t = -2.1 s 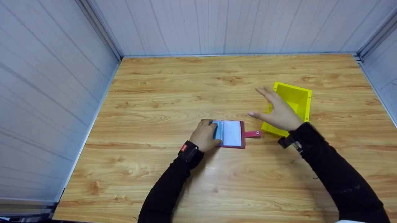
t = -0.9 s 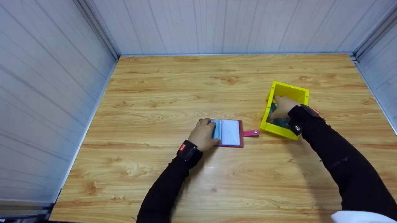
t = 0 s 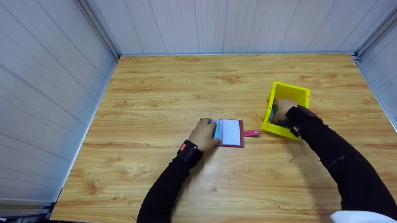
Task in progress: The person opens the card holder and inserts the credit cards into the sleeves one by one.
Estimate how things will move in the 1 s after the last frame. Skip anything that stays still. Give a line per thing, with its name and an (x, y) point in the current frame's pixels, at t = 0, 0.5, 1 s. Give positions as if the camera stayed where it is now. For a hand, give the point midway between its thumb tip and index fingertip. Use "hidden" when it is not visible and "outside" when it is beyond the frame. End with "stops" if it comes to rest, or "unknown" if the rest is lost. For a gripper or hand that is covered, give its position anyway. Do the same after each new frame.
right hand: (271, 111) (272, 112) (281, 101)

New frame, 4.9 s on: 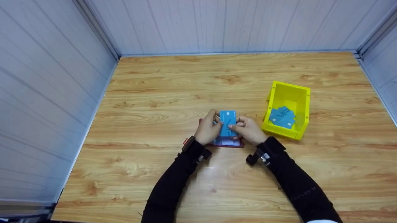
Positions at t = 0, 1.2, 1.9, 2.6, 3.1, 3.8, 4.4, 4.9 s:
red card holder with clear sleeves: (225, 141) (225, 133) (225, 133) (224, 133) (227, 133) (233, 134) (226, 144) (225, 144)
blue VIP credit card: (228, 123) (215, 129) (215, 131) (213, 125) (217, 132) (224, 132) (229, 133) (230, 133)
left hand: (220, 117) (207, 123) (208, 125) (206, 120) (210, 125) (215, 125) (219, 123) (222, 124)

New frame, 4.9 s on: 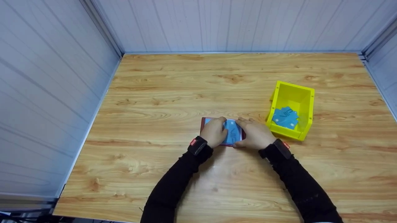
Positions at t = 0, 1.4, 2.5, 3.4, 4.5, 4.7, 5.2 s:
red card holder with clear sleeves: (227, 143) (224, 133) stops
blue VIP credit card: hidden hidden hidden (278, 110) (288, 105) (292, 101) (276, 100)
right hand: (233, 131) (280, 95) (272, 113) (277, 113) (285, 97) (290, 90) (278, 89)

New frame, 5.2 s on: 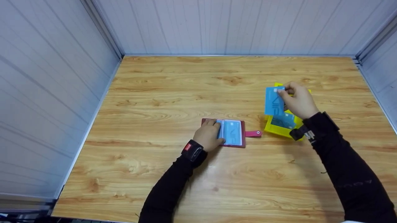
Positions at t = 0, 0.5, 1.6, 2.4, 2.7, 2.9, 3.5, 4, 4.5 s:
red card holder with clear sleeves: (224, 133) (224, 133) (215, 124) (216, 124) (231, 133) (227, 133) (223, 133) (219, 133) (215, 134)
blue VIP credit card: (275, 101) (248, 124) (243, 133) (246, 132) (246, 132) (245, 132) (237, 129) (229, 131) (227, 131)
left hand: (220, 131) (220, 131) (229, 132) (234, 131) (228, 126) (219, 122) (205, 120) stops
right hand: (277, 90) (249, 113) (244, 122) (246, 121) (246, 121) (245, 121) (240, 120) (232, 122) (231, 123)

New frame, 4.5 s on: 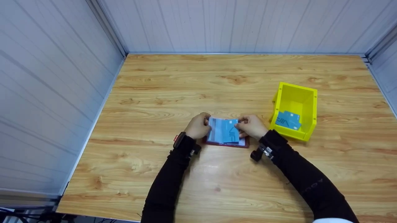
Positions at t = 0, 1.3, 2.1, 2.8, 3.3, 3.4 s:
red card holder with clear sleeves: (218, 134) (226, 142) (227, 140) (227, 136) stops
blue VIP credit card: (230, 131) (224, 129) (218, 130) stops
right hand: (234, 123) (228, 123) (225, 126) stops

